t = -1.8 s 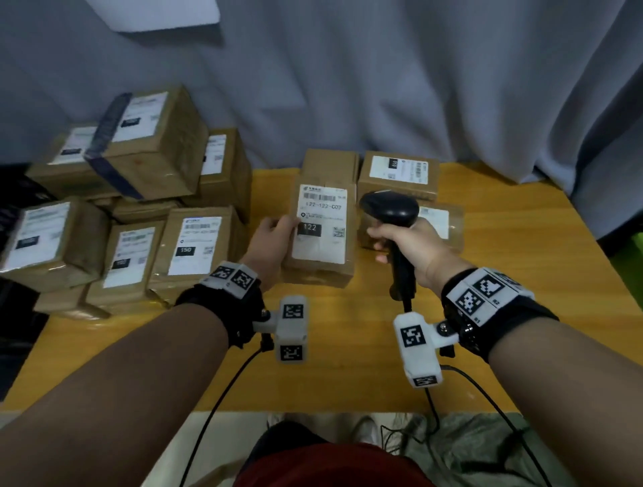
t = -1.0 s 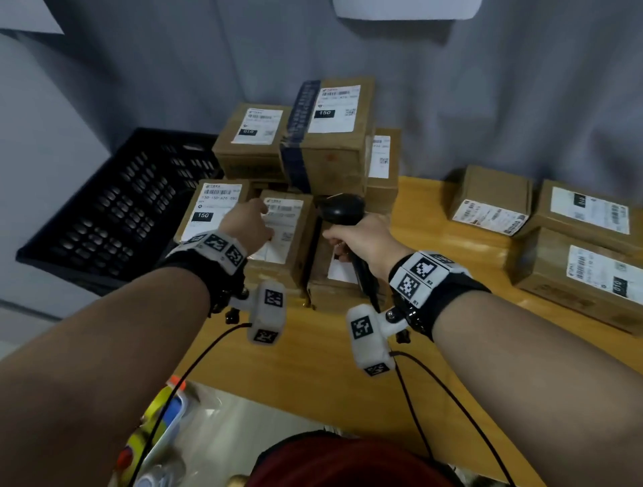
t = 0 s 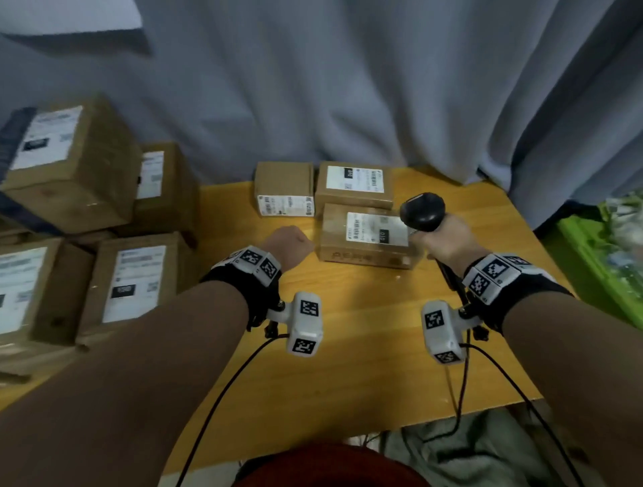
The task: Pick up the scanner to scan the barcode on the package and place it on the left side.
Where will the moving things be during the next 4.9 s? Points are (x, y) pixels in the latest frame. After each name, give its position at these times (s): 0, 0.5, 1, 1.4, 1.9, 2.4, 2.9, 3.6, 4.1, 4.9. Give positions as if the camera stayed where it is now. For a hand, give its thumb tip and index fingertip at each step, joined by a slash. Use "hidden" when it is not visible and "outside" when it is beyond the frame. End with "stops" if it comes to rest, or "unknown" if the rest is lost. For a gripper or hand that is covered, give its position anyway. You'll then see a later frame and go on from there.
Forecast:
black handheld barcode scanner: (429, 227) (420, 230) (399, 269) (380, 265) (401, 235) (401, 234) (402, 233) (391, 218) (394, 218) (300, 245)
long cardboard package labeled 010: (369, 237) (363, 237) (334, 261) (333, 263) (333, 248) (334, 248) (333, 246) (327, 227) (322, 220) (223, 248)
left hand: (313, 246)/(306, 250) (341, 241)/(323, 240) (322, 246)/(295, 229) (349, 268)/(332, 274) (330, 266)/(318, 263) (332, 263)/(323, 262) (331, 261)/(323, 260) (326, 245)/(320, 240) (325, 241)/(317, 238) (186, 246)/(190, 250)
right hand: (409, 237)/(415, 232) (414, 244)/(410, 225) (383, 279)/(382, 277) (360, 277)/(366, 279) (374, 234)/(382, 246) (387, 247)/(387, 251) (387, 244)/(389, 248) (373, 224)/(374, 231) (378, 228)/(376, 234) (273, 251)/(278, 245)

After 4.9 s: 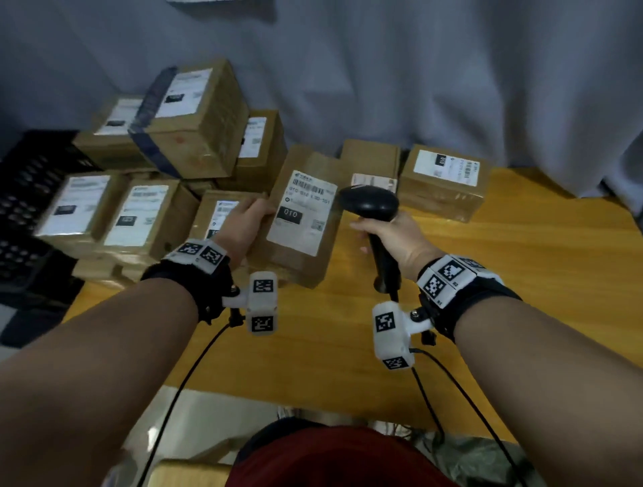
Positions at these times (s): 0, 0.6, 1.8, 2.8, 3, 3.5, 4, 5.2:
black handheld barcode scanner: (376, 223) (242, 223) (496, 192) (500, 216) (496, 238) (503, 230) (493, 187) (491, 184)
long cardboard package labeled 010: (299, 214) (207, 228) (195, 224) stops
medium cardboard package labeled 010: (444, 181) (444, 181) (444, 181) (438, 239) (420, 243) (441, 245) (431, 198) (415, 202)
left hand: (273, 203)/(275, 207) (171, 212)/(165, 216) (400, 176)/(391, 165) (421, 244)/(408, 202) (412, 253)/(381, 217) (421, 228)/(416, 233) (407, 182)/(405, 178) (405, 197)/(391, 199)
right hand: (349, 223)/(354, 218) (217, 225)/(225, 226) (468, 189)/(475, 193) (477, 208)/(478, 214) (472, 226)/(479, 234) (478, 215)/(480, 223) (463, 179)/(468, 180) (460, 183)/(468, 197)

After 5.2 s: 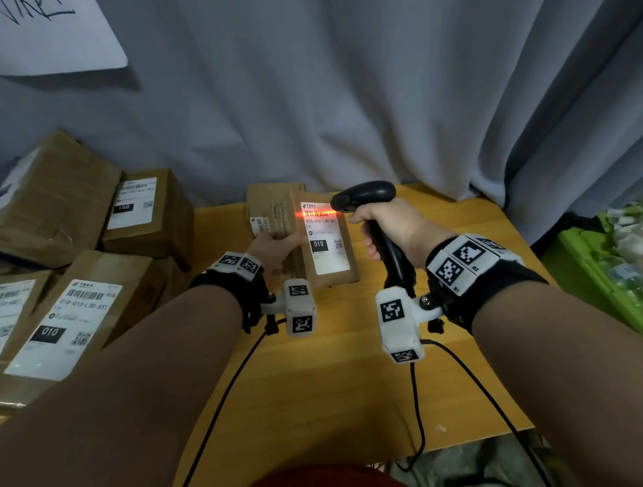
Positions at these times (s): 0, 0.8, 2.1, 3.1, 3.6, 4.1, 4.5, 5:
black handheld barcode scanner: (374, 217) (355, 220) outside (334, 201) (299, 198) (316, 221) (320, 234) (313, 246)
medium cardboard package labeled 010: (321, 239) (307, 232) outside stops
small cardboard box with white label: (269, 206) (269, 206) (269, 206) (269, 206) (276, 208) (285, 234) (285, 226) (276, 229)
left hand: (309, 238)/(299, 239) (279, 219)/(285, 232) outside (268, 215)/(248, 208) (257, 213)/(251, 225) (260, 206)/(254, 215) (257, 204)/(252, 204) (266, 230)/(257, 226)
right hand: (349, 220)/(358, 232) (336, 223)/(342, 220) outside (326, 215)/(332, 217) (293, 207)/(297, 209) (305, 225)/(311, 237) (310, 224)/(314, 236) (298, 228)/(304, 244)

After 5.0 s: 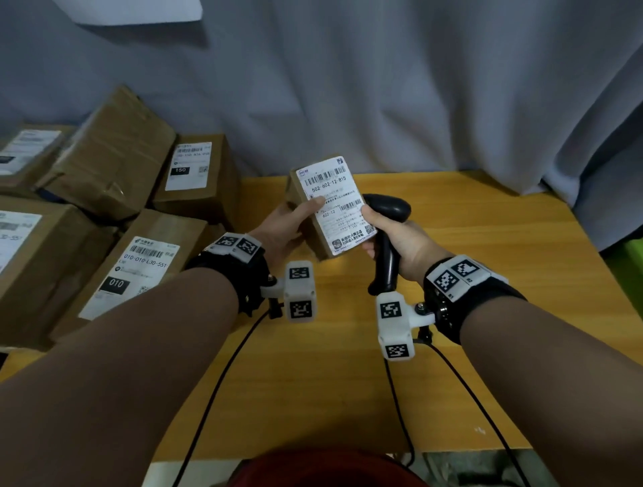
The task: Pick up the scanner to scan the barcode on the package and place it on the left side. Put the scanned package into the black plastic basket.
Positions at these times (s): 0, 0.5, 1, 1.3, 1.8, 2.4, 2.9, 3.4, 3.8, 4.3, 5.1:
black handheld barcode scanner: (387, 229) (405, 177) (405, 203) (398, 218) (412, 217) (416, 279) (419, 318) hidden hidden hidden hidden
small cardboard box with white label: (332, 207) (320, 216) (330, 221) (331, 227) (320, 231) (338, 258) (262, 177) outside outside outside outside
left hand: (324, 206)/(312, 201) (333, 229)/(297, 209) (342, 234)/(310, 225) (340, 238)/(310, 231) (327, 240)/(303, 236) (343, 265)/(321, 259) (251, 180)/(234, 182) outside outside outside outside
right hand: (359, 208)/(360, 225) (370, 174)/(379, 188) (377, 208)/(379, 216) (371, 215)/(373, 222) (385, 218)/(384, 218) (414, 272)/(425, 273) (312, 163)/(309, 161) outside outside outside outside

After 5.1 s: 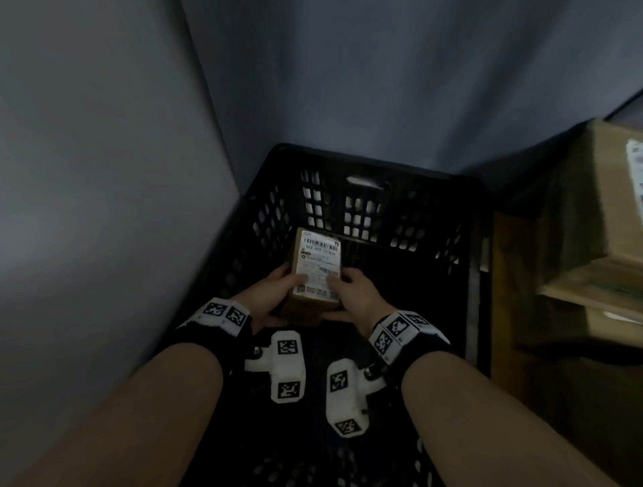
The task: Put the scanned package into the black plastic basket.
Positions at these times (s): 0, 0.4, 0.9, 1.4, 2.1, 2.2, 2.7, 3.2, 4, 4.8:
small cardboard box with white label: (315, 271) (306, 241) stops
squarish cardboard package labeled 010: (603, 216) (603, 216) (603, 216) (603, 216) outside outside (471, 187) (366, 252) (351, 260) hidden
left hand: (308, 275)/(308, 270) (294, 258)/(282, 251) (314, 228)/(312, 235) outside/(529, 210) outside/(560, 251) outside/(617, 268) (445, 209)/(412, 217) (311, 257)/(301, 261) (292, 265)/(286, 263) outside
right hand: (325, 278)/(331, 274) (318, 279)/(317, 258) (357, 233)/(355, 251) outside outside outside outside (378, 265)/(421, 265) (376, 284)/(395, 285) outside

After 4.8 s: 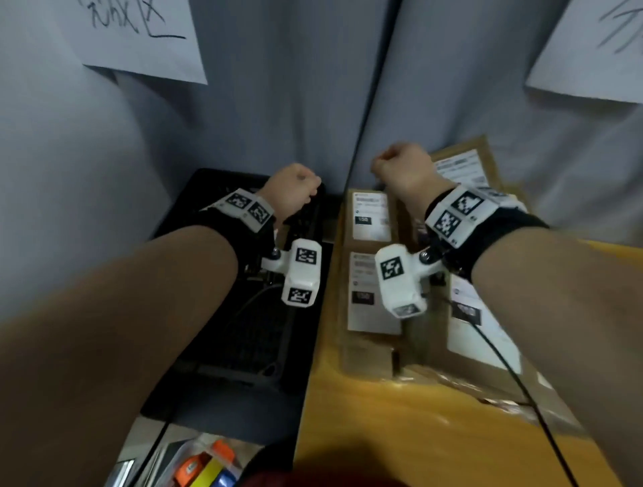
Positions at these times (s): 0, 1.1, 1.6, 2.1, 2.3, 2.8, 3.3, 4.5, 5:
medium cardboard package labeled 010: (480, 326) (480, 326) (480, 326) hidden hidden hidden hidden (477, 321) (412, 266)
large cardboard package with blue tape: (464, 171) (406, 159) (230, 215) (219, 296) (216, 306) (228, 286) (215, 286) stops
left hand: (318, 176)/(318, 188) (349, 188)/(355, 197) (189, 216)/(196, 232) (171, 272)/(167, 271) (178, 268)/(176, 266) (191, 282)/(188, 283) (185, 269)/(185, 270) (422, 287)/(401, 298) (377, 276)/(361, 258)
right hand: (370, 165)/(368, 171) (456, 148)/(458, 171) (232, 204)/(246, 222) (219, 290)/(234, 291) (226, 283)/(232, 288) (256, 293)/(267, 299) (238, 258)/(240, 257) (495, 278)/(485, 290) (442, 241)/(417, 247)

